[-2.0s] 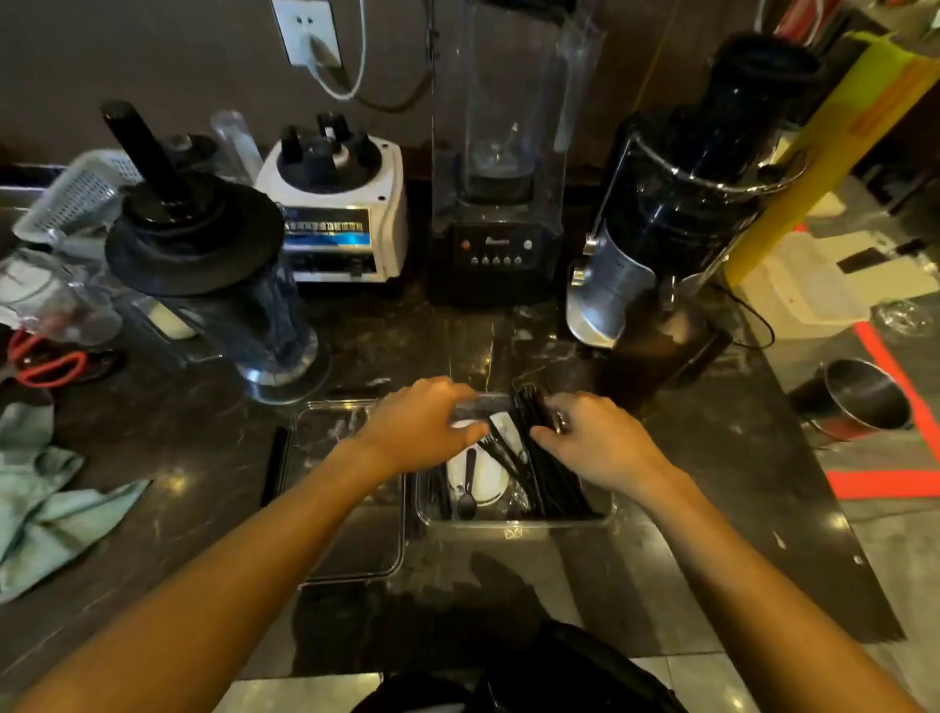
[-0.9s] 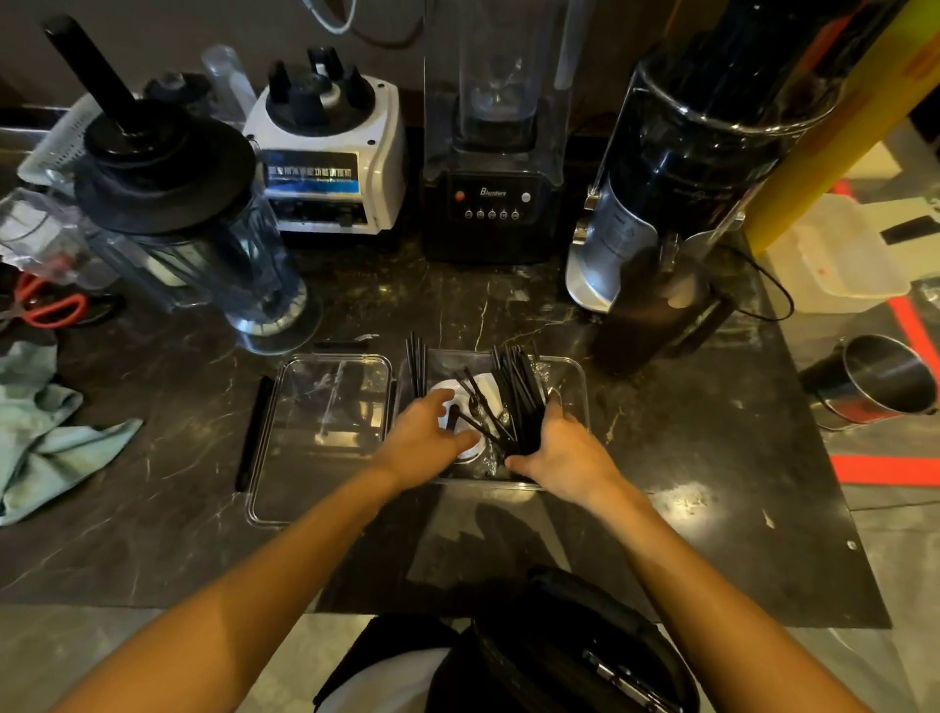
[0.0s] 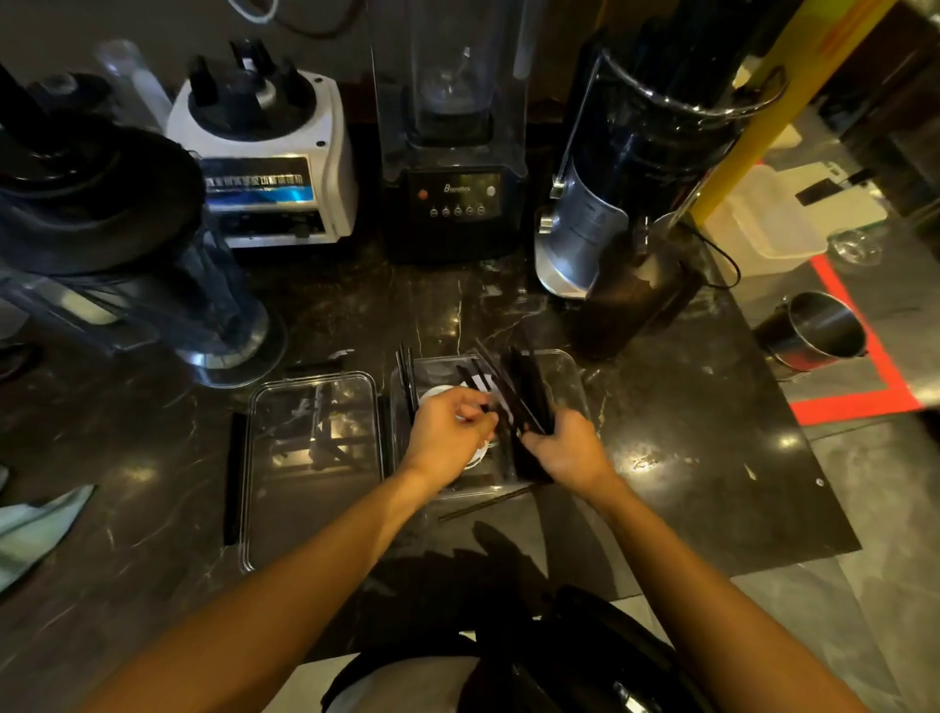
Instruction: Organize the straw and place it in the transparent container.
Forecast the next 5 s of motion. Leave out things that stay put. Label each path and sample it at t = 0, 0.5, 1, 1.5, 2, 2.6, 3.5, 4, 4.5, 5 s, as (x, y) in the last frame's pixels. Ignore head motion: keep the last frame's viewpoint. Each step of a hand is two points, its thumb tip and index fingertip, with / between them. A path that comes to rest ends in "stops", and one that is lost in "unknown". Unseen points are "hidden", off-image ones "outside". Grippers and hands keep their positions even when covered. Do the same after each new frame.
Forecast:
bundle of black straws: (529, 404) (544, 383) (524, 383) (518, 381) (529, 373) (551, 345) (540, 387) (530, 373) (476, 373) (430, 389)
few loose black straws: (407, 385) (407, 385) (407, 385) (407, 385) (407, 385) (407, 385) (407, 385) (407, 385) (413, 409) (406, 416)
left hand: (489, 416)/(489, 404) (482, 390)/(468, 386) (498, 388)/(496, 388) (487, 385)/(489, 398) (499, 372)/(497, 393) (545, 372)/(547, 336) (570, 405)/(563, 360) (568, 372)/(561, 365) (398, 358)/(387, 344) (391, 371)/(411, 362)
right hand: (525, 438)/(521, 425) (527, 402)/(525, 400) (497, 403)/(505, 407) (500, 398)/(508, 407) (500, 387)/(507, 391) (523, 363)/(516, 354) (507, 411)/(503, 373) (506, 406)/(503, 374) (443, 380)/(447, 385) (404, 401)/(406, 400)

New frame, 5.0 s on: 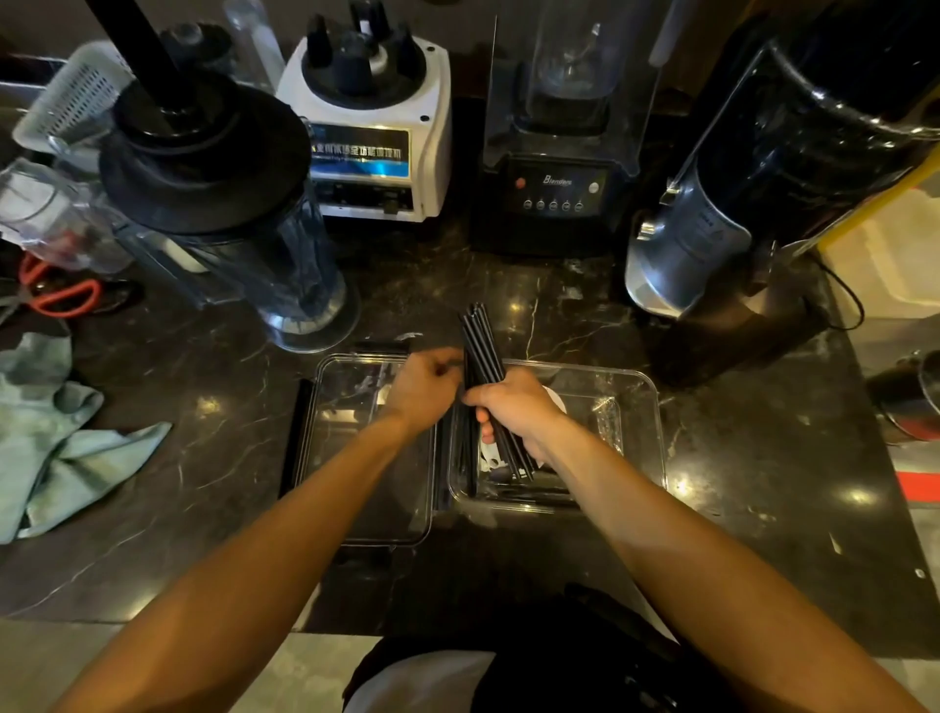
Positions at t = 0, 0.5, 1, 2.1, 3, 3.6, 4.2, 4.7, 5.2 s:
bundle of black straws: (495, 393) (542, 374) (658, 381) (701, 390) (708, 400) (652, 408) (669, 413) (699, 406) (713, 400)
few loose black straws: (468, 419) (511, 422) hidden hidden hidden hidden hidden hidden hidden
wrapped black plastic fork: hidden hidden hidden hidden hidden hidden hidden (542, 469) (548, 438)
left hand: (458, 366)/(480, 361) (487, 355)/(504, 351) (577, 471)/(579, 472) (564, 478)/(594, 447) (573, 472)/(594, 458) (537, 471)/(544, 458) (549, 480)/(551, 466) (568, 433)/(573, 430) (581, 402)/(571, 415)
right hand: (467, 400)/(468, 399) (508, 375)/(510, 376) (629, 376)/(625, 371) (665, 383)/(670, 381) (670, 394)/(676, 389) (619, 404)/(626, 403) (642, 405)/(646, 401) (665, 395)/(668, 396) (676, 389)/(683, 389)

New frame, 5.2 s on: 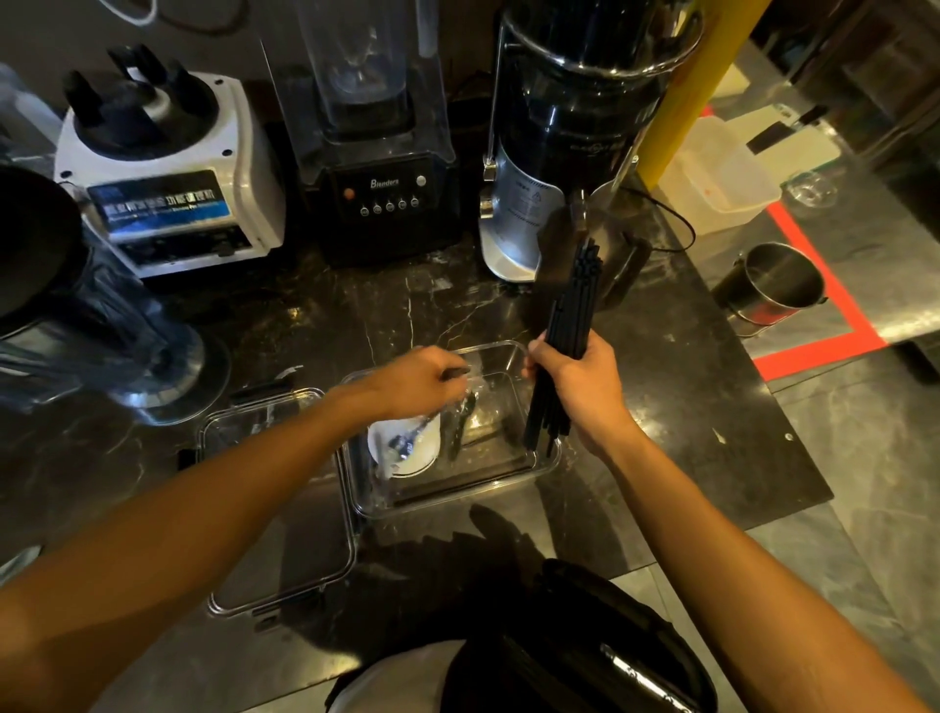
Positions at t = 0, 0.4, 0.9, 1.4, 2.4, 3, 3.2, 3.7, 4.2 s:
bundle of black straws: (566, 345) (551, 349) (569, 350) (569, 346) (558, 349) (532, 415) (517, 407) (499, 398) (511, 407)
wrapped black plastic fork: (416, 429) (399, 414) (380, 397) stops
left hand: (459, 384)/(451, 399) (436, 424)/(457, 411) (495, 467)/(493, 443) (498, 473)/(497, 443) (487, 345)/(484, 339) (489, 407)/(491, 397) (491, 413)/(498, 402) (541, 414)/(534, 368) (525, 342)/(543, 363)
right hand: (534, 345)/(538, 344) (522, 349)/(526, 350) (535, 349)/(541, 348) (534, 349)/(537, 349) (516, 349)/(515, 348) (501, 411)/(495, 393) (485, 421)/(481, 396) (475, 428)/(469, 399) (475, 439)/(476, 417)

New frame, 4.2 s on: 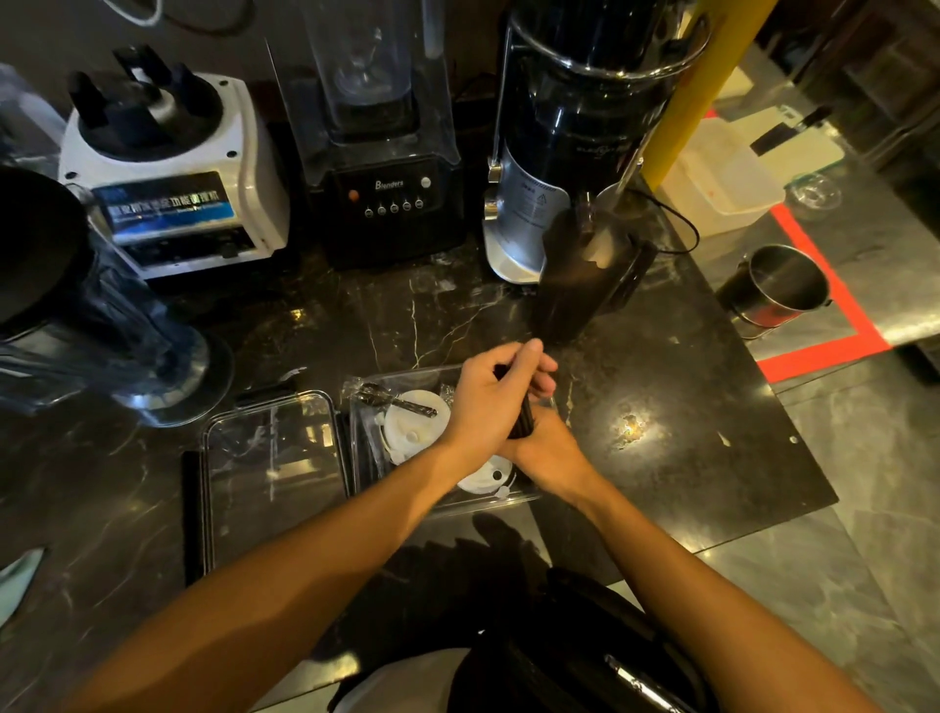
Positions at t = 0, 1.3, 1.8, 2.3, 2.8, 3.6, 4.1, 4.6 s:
bundle of black straws: (517, 409) (561, 413) (556, 406) (533, 400) (525, 392) (519, 388) (500, 396) (487, 397)
stack of white cup lids: (438, 438) (452, 434) (452, 433) (432, 445) (422, 456) (413, 469) (420, 465) (356, 367)
left hand: (532, 344)/(550, 365) (493, 477)/(507, 410) (498, 473)/(503, 394) (429, 484)/(457, 402) (423, 491)/(449, 409) (433, 493)/(457, 419) (426, 478)/(446, 424) (365, 368)/(372, 325)
right hand: (481, 440)/(481, 418) (519, 407)/(519, 414) (513, 397)/(513, 406) (487, 400)/(497, 394) (483, 392)/(493, 389) (477, 395)/(488, 392) (466, 405)/(478, 404) (456, 419)/(459, 406)

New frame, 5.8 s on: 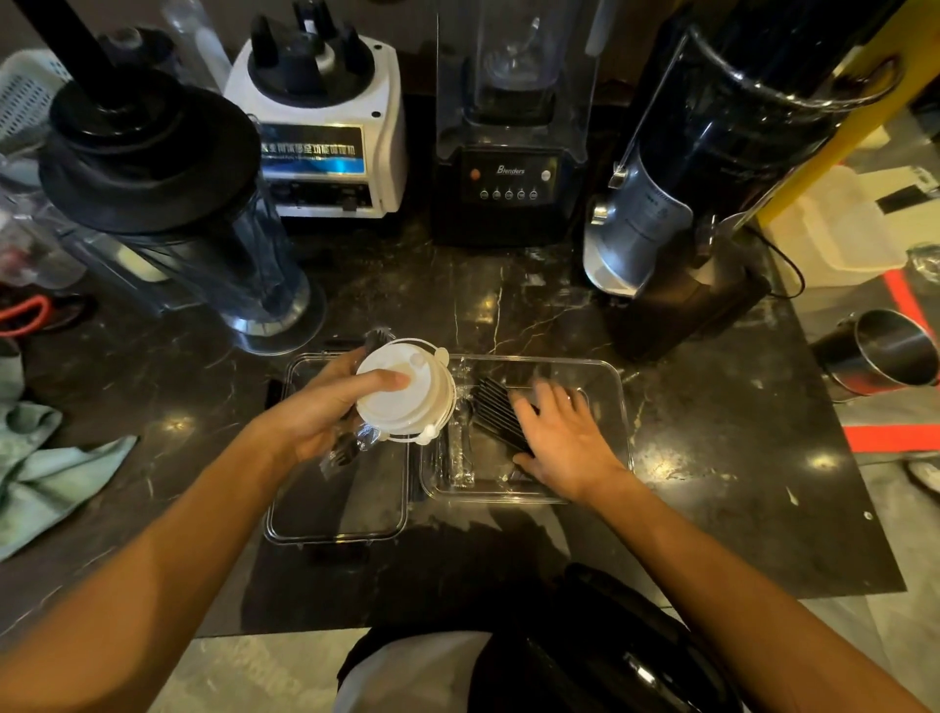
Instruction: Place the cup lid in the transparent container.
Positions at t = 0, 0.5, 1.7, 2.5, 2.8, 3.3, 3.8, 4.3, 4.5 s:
stack of white cup lids: (405, 390) (352, 410) (338, 443) (335, 426) stops
wrapped black plastic fork: (350, 438) (314, 473) (260, 406) (281, 497) (297, 475) (394, 433) (402, 432) stops
wrapped black plastic spoon: (460, 448) (460, 448) (460, 448) (460, 448) (460, 448) (448, 433) (442, 431) stops
left hand: (401, 382)/(407, 359) (356, 401)/(345, 387) (254, 409)/(276, 412) (287, 520)/(291, 524) (314, 494)/(328, 494) (405, 428)/(415, 438) stops
right hand: (516, 454)/(516, 389) (409, 404)/(407, 390) (337, 408)/(354, 396) (366, 374)/(371, 381) (453, 397)/(457, 415) (445, 439)/(452, 444) (431, 452)/(433, 449) (426, 444)/(429, 447) (425, 443)/(431, 444)

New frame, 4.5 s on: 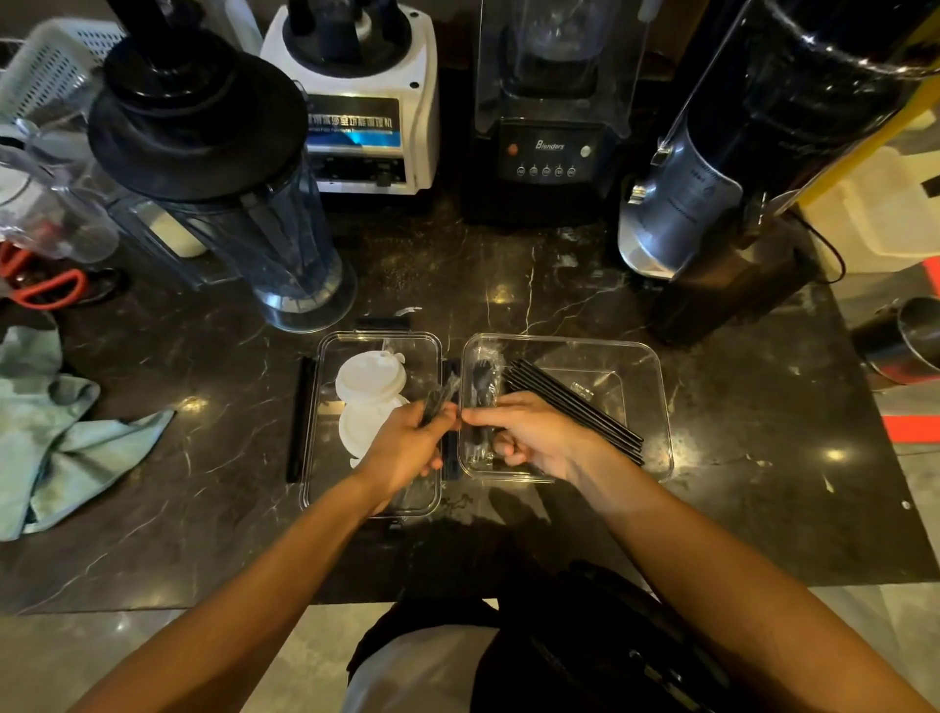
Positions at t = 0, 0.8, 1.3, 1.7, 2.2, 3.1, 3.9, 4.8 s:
bundle of black straws: (574, 412) (574, 412) (574, 412) (574, 412) (574, 412) (566, 420) (542, 453) (541, 444)
wrapped black plastic fork: (436, 404) (497, 382) (458, 371) (474, 376) (481, 382) (470, 359) (436, 363) (432, 366)
wrapped black plastic spoon: (483, 404) (508, 394) hidden hidden hidden hidden hidden hidden
left hand: (449, 407)/(456, 414) (533, 348)/(528, 355) (489, 346)/(489, 346) (504, 355)/(504, 357) (514, 361)/(514, 367) (496, 338)/(501, 348) (460, 341)/(462, 347) (458, 343)/(461, 348)
right hand: (463, 422)/(467, 423) (498, 399)/(500, 396) (558, 443)/(534, 433) (563, 438)/(526, 432) (528, 430)/(524, 430) (550, 414)/(579, 385) (544, 467)/(520, 440) (546, 416)/(533, 408)

